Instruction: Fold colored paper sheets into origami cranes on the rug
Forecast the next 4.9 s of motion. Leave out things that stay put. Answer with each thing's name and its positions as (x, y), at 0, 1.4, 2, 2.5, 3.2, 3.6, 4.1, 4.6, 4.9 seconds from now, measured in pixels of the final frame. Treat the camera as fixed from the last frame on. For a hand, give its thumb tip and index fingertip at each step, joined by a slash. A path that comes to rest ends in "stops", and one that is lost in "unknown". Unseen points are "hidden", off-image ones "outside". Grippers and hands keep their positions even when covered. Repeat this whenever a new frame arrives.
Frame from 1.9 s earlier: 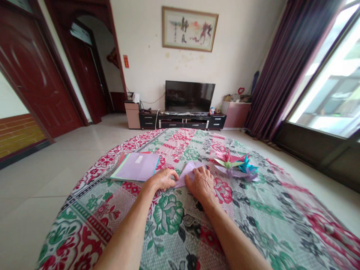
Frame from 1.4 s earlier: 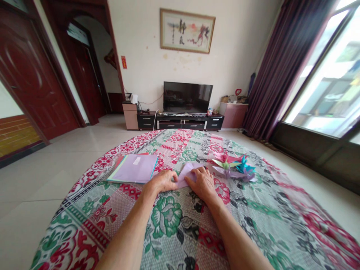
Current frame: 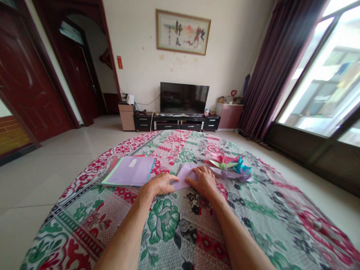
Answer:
right hand: (187, 179)/(192, 171) (195, 173)/(195, 176) (195, 173)/(195, 176) (194, 174)/(191, 173) (179, 185)/(189, 177) (173, 186)/(187, 176) (171, 187)/(186, 177) (171, 190)/(187, 176) (184, 185)/(189, 176)

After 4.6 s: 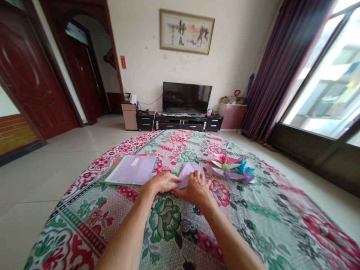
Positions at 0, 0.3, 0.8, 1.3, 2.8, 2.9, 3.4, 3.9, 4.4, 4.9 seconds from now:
left hand: (175, 186)/(181, 181) (177, 189)/(181, 181) (176, 190)/(182, 181) (176, 190)/(181, 181) (173, 174)/(175, 177) (172, 171)/(174, 176) (175, 172)/(177, 174) (179, 170)/(177, 174) (172, 174)/(174, 162) (176, 182)/(181, 169)
right hand: (173, 189)/(188, 176) (186, 185)/(190, 177) (192, 184)/(199, 174) (204, 180)/(202, 177) (208, 188)/(202, 182) (206, 181)/(209, 173) (203, 176)/(200, 177) (207, 176)/(205, 166) (205, 185)/(197, 181) (203, 178)/(198, 173)

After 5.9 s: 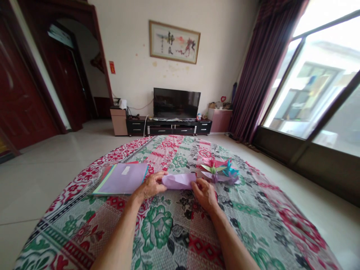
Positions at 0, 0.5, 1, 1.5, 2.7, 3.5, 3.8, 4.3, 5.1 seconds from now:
left hand: (165, 188)/(170, 183) (164, 183)/(164, 183) (167, 178)/(166, 184) (165, 179)/(164, 181) (166, 173)/(165, 178) (164, 171)/(161, 179) (164, 172)/(162, 179) (164, 172)/(160, 181) (164, 177)/(163, 182)
right hand: (193, 182)/(194, 188) (193, 182)/(195, 190) (193, 184)/(195, 190) (191, 184)/(192, 177) (190, 174)/(186, 172) (189, 174)/(187, 176) (189, 174)/(187, 177) (191, 174)/(187, 175) (192, 180)/(190, 182)

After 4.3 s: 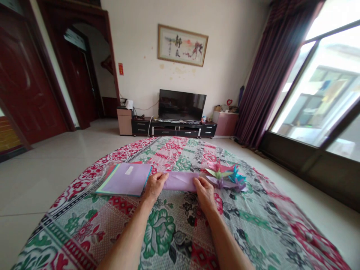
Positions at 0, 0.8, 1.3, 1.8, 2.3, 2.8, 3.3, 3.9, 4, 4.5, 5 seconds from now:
lavender origami paper sheet: (181, 181) (181, 188) (181, 189) (180, 189) (180, 188) (180, 188) (183, 190) (178, 188) stops
left hand: (167, 174)/(163, 183) (168, 180)/(166, 184) (168, 181)/(167, 181) (170, 181)/(172, 184) (175, 190)/(172, 185) (176, 193)/(174, 184) (176, 194)/(176, 185) (177, 194)/(176, 185) (177, 194)/(176, 184) (160, 194)/(170, 184) (165, 184)/(169, 176)
right hand: (195, 178)/(191, 179) (196, 185)/(194, 187) (196, 186)/(198, 178) (190, 184)/(187, 186) (181, 192)/(186, 187) (185, 193)/(188, 187) (197, 193)/(194, 190) (184, 193)/(182, 192) (184, 193)/(182, 193) (185, 193)/(182, 195) (192, 190)/(192, 178)

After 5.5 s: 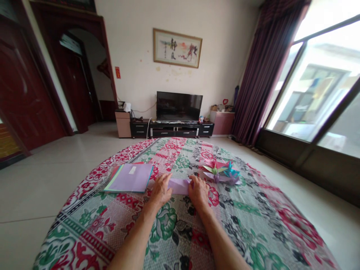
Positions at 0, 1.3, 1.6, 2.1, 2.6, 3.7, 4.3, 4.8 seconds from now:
lavender origami paper sheet: (179, 186) (179, 175) (183, 186) (185, 186) (184, 187) (182, 187) (181, 184) (181, 182)
right hand: (193, 184)/(190, 179) (196, 188)/(191, 173) (197, 195)/(190, 190) (197, 197)/(193, 195) (196, 189)/(196, 195) (194, 186)/(194, 181) (193, 180)/(194, 174) (195, 178)/(196, 174)

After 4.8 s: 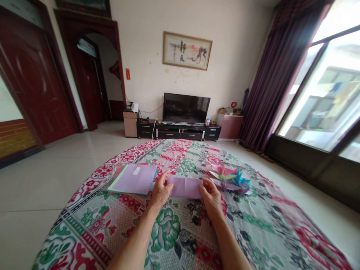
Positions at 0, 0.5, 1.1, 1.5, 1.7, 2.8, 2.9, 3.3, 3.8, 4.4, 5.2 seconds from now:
lavender origami paper sheet: (185, 187) (186, 188) (185, 188) (186, 188) (187, 189) (186, 192) (186, 192) (188, 193) (187, 192) (189, 193) (191, 193)
left hand: (172, 184)/(170, 171) (172, 184)/(169, 171) (172, 185)/(169, 171) (172, 184)/(169, 171) (172, 184)/(169, 171) (171, 187)/(174, 174) (172, 187)/(175, 173) (180, 188)/(181, 191) (183, 196)/(182, 191) stops
right hand: (200, 185)/(202, 180) (201, 185)/(202, 179) (201, 185)/(203, 180) (201, 185)/(203, 180) (201, 185)/(203, 180) (202, 190)/(199, 183) (202, 190)/(200, 182) (197, 190)/(193, 190) (190, 197)/(193, 192) (200, 200)/(196, 192) (201, 199)/(201, 194)

